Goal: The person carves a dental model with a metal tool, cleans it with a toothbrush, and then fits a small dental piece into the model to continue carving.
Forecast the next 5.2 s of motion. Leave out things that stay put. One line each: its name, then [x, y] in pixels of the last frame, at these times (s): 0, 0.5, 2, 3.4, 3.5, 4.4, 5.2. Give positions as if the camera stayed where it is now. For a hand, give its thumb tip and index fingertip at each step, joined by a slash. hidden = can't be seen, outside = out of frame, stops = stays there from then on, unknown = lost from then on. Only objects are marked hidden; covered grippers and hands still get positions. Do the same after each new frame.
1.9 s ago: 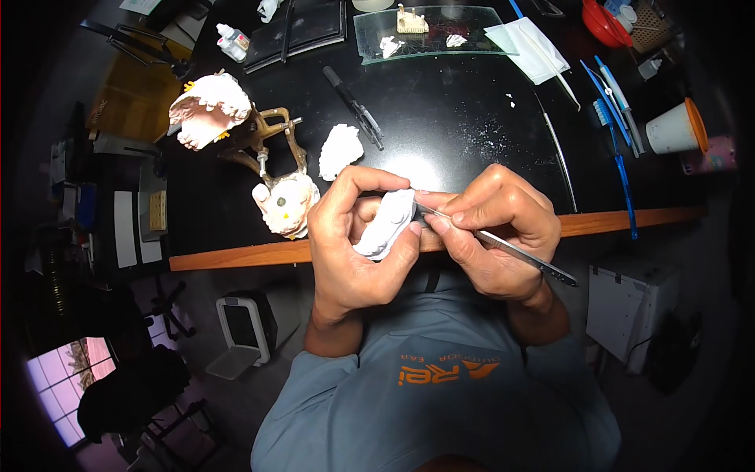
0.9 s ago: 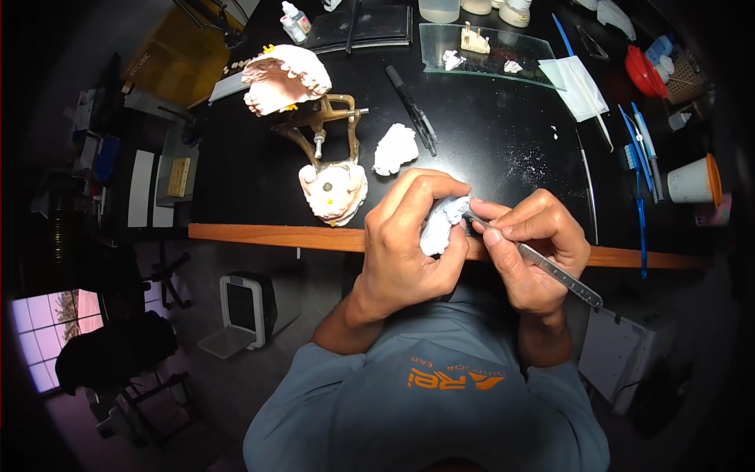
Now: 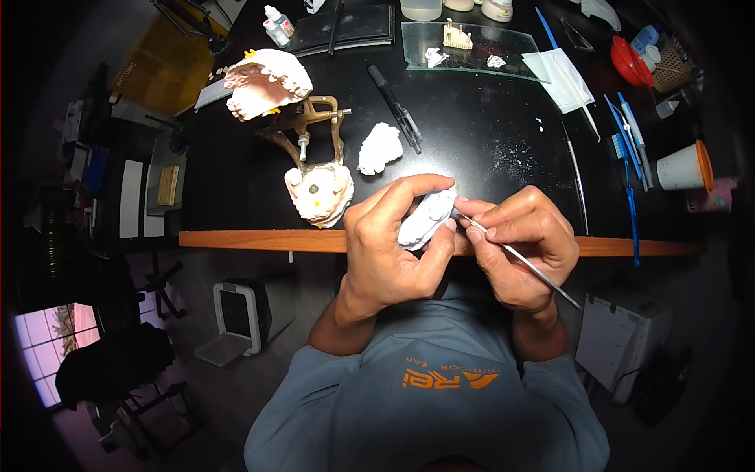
pale blue-white partial dental model: [427, 218] [424, 226] [411, 228] [407, 240] [407, 240] [409, 239] [412, 234]
metal scalpel: [516, 254] [506, 266] [493, 311] [513, 307] [511, 301] [511, 285] [511, 284]
left hand: [442, 222]/[442, 184] [444, 224]/[444, 192] [440, 232]/[441, 202] [444, 237]/[439, 217] [447, 238]/[441, 215] [448, 238]/[439, 221] [449, 230]/[428, 192]
right hand: [470, 232]/[484, 232] [463, 241]/[477, 242] [450, 260]/[462, 263] [454, 257]/[469, 264] [457, 256]/[472, 262] [462, 264]/[470, 259] [463, 253]/[469, 254]

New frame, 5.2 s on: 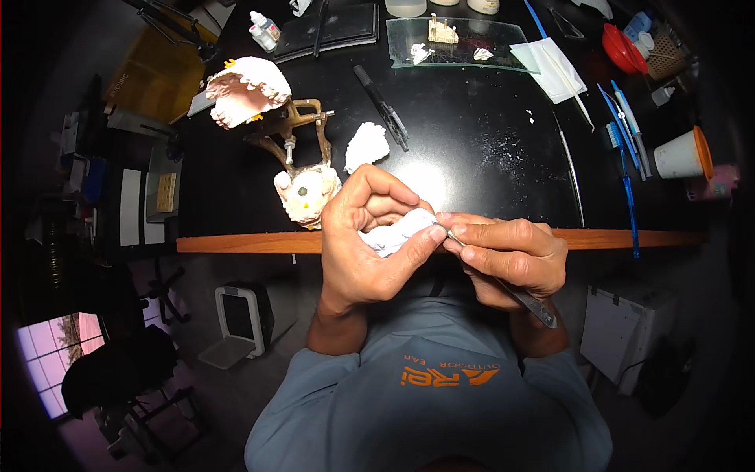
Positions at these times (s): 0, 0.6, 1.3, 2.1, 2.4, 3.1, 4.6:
pale blue-white partial dental model: [398, 232] [396, 223] [395, 212] [395, 217] [415, 175] [394, 183] [391, 177]
metal scalpel: [500, 281] [503, 262] [499, 274] [498, 266] [545, 227] [543, 172] [536, 198]
blue toothbrush: [628, 185] [628, 185] [628, 185] [628, 185] [628, 185] [628, 185] [490, 196]
left hand: [435, 228]/[413, 190] [437, 222]/[412, 204] [441, 226]/[415, 173] [438, 216]/[411, 177] [429, 180]/[439, 157] [416, 195]/[421, 156] [371, 197]/[401, 133]
right hand: [451, 251]/[455, 251] [452, 240]/[469, 240] [446, 246]/[459, 247] [449, 228]/[466, 230] [490, 188]/[508, 196] [525, 160]/[541, 162] [500, 216]/[496, 193]

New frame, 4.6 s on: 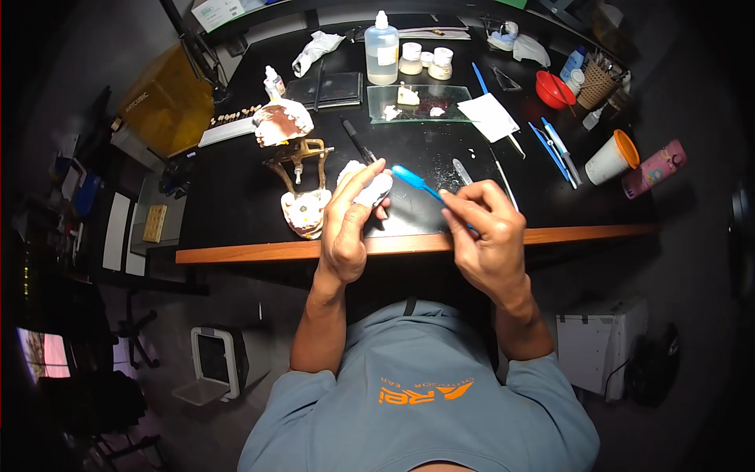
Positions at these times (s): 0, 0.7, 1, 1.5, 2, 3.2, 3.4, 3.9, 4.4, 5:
pale blue-white partial dental model: [373, 191] [367, 193] [365, 194] [366, 195] [365, 195] [365, 195] [365, 195] [365, 194] [392, 224] [400, 229]
blue toothbrush: [441, 198] [437, 209] [430, 215] [429, 209] [431, 213] [454, 203] [536, 177] [542, 187] stops
left hand: [360, 201]/[379, 164] [357, 210]/[375, 165] [359, 214]/[375, 164] [358, 211]/[379, 166] [357, 215]/[377, 166] [353, 207]/[375, 165] [344, 199]/[372, 164] [347, 197]/[371, 166] [390, 235]/[406, 206] [391, 250]/[410, 230]
right hand: [450, 212]/[444, 193] [446, 222]/[440, 204] [438, 225]/[430, 211] [441, 222]/[433, 207] [443, 225]/[435, 210] [464, 218]/[460, 203] [539, 186]/[542, 173] [536, 180]/[539, 168] [433, 196]/[424, 185] [316, 203]/[312, 200]

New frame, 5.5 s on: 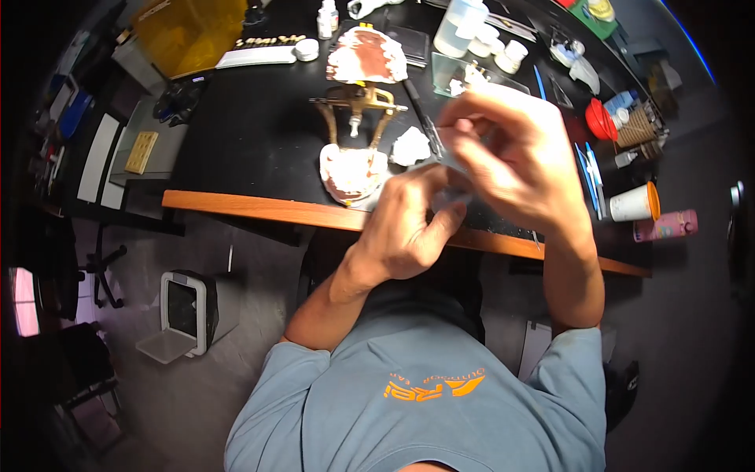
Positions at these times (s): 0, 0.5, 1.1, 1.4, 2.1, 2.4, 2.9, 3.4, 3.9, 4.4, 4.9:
pale blue-white partial dental model: [448, 201] [450, 203] [448, 209] [446, 212] [443, 213] [443, 215] [446, 204] [459, 207] [457, 203] [460, 209] [459, 209]
small dark dental crown: [439, 130] [483, 203] [483, 205] [483, 205] [481, 210] [481, 212] [481, 210] [481, 206] [478, 210] stops
left hand: [454, 212]/[464, 187] [472, 210]/[471, 198] [472, 210]/[479, 196] [472, 211]/[478, 200] [467, 213]/[474, 206] [467, 214]/[475, 208] [451, 216]/[469, 193] [462, 215]/[476, 187] [466, 216]/[474, 180] [469, 221]/[477, 183] [470, 226]/[472, 170]
right hand: [456, 136]/[457, 131] [488, 212]/[494, 198] [484, 212]/[510, 161] [483, 211]/[512, 159] [483, 216]/[514, 160] [484, 216]/[515, 162] [485, 216]/[490, 207] [484, 212]/[491, 202] [482, 216]/[487, 204] [480, 220]/[488, 207] [483, 222]/[487, 209]

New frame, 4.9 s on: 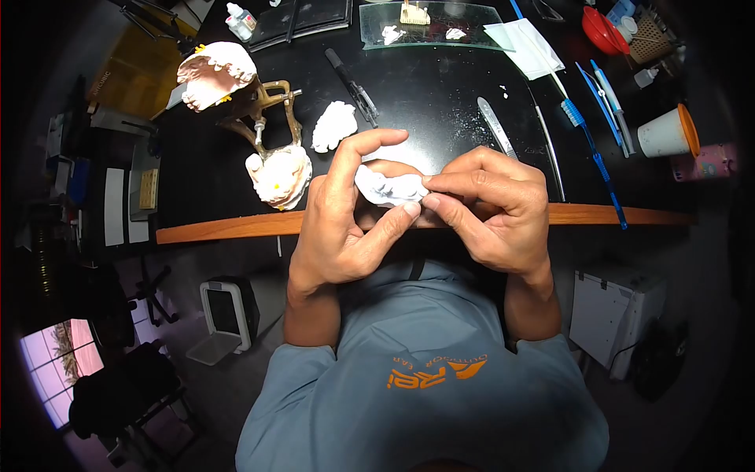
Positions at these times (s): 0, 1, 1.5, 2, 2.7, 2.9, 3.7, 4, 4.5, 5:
small dark dental crown: [425, 186] [425, 188] [425, 184] [432, 191] [439, 193] [445, 189] [434, 182] [437, 183] [440, 183] [432, 190]
left hand: [413, 205]/[398, 133] [411, 207]/[406, 135] [422, 208]/[393, 115] [426, 218]/[410, 130] [428, 218]/[420, 140] [425, 214]/[418, 143] [419, 202]/[407, 142] [422, 207]/[411, 145] [426, 206]/[418, 145] [427, 208]/[422, 149]
right hand: [430, 197]/[427, 180] [432, 203]/[427, 182] [433, 202]/[424, 181] [437, 204]/[431, 183] [436, 206]/[438, 189] [442, 198]/[444, 184] [441, 191]/[436, 176] [442, 191]/[437, 173] [444, 189]/[439, 173] [435, 197]/[433, 183]

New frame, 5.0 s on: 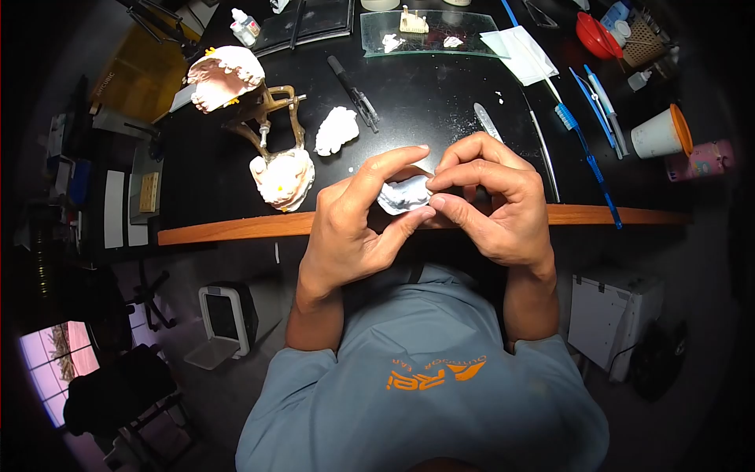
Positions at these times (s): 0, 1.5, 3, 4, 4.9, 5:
pale blue-white partial dental model: [405, 195] [402, 198] [408, 205] [413, 220] [426, 211] [425, 212]
left hand: [426, 209]/[421, 152] [433, 218]/[419, 165] [433, 217]/[430, 165] [435, 217]/[425, 180] [439, 216]/[434, 171] [434, 217]/[431, 172]
right hand: [434, 198]/[432, 185] [442, 196]/[446, 187] [436, 197]/[437, 171] [434, 199]/[439, 194] [438, 188]/[447, 189] [438, 189]/[446, 192]

